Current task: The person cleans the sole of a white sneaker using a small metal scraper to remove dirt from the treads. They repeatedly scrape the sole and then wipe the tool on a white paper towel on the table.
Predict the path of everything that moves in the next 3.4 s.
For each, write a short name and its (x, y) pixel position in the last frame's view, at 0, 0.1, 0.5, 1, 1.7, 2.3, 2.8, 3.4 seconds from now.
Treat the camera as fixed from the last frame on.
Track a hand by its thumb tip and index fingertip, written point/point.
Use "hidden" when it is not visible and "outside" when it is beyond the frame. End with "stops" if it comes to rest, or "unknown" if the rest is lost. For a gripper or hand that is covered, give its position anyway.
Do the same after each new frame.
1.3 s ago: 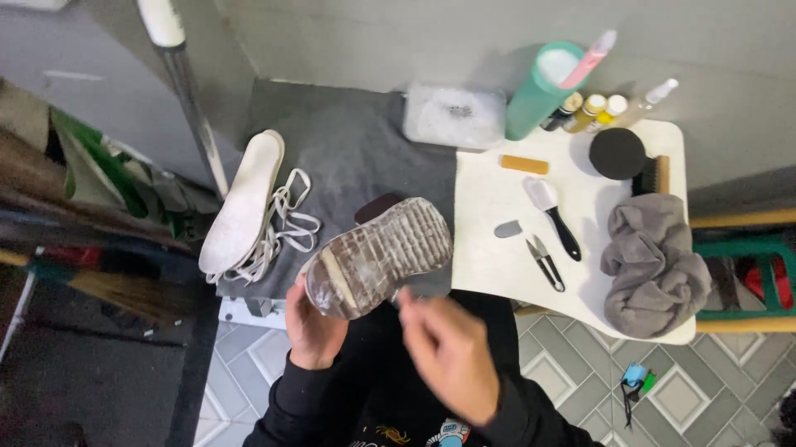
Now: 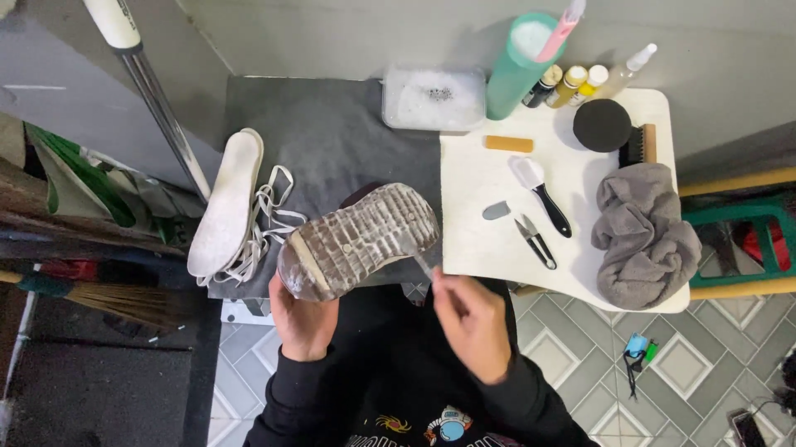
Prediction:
white sneaker with brown treaded sole: (359, 242) (357, 245) (348, 242) (345, 244) (346, 248) (350, 249) (358, 246) (373, 198)
small thin scraper tool: (424, 266) (426, 263) (439, 254) (443, 237) (432, 210) (431, 224) (421, 221) (428, 219)
left hand: (279, 265)/(305, 234) (276, 269)/(302, 236) (266, 269)/(288, 239) (259, 269)/(282, 238) (261, 278)/(286, 242) (266, 275)/(288, 283) (281, 263)/(309, 241) (308, 183)/(324, 185)
right hand: (439, 286)/(434, 286) (444, 284)/(439, 283) (453, 278)/(450, 281) (453, 254)/(446, 261) (444, 231)/(436, 233) (444, 235)/(435, 236) (429, 238)/(421, 241) (436, 230)/(431, 233)

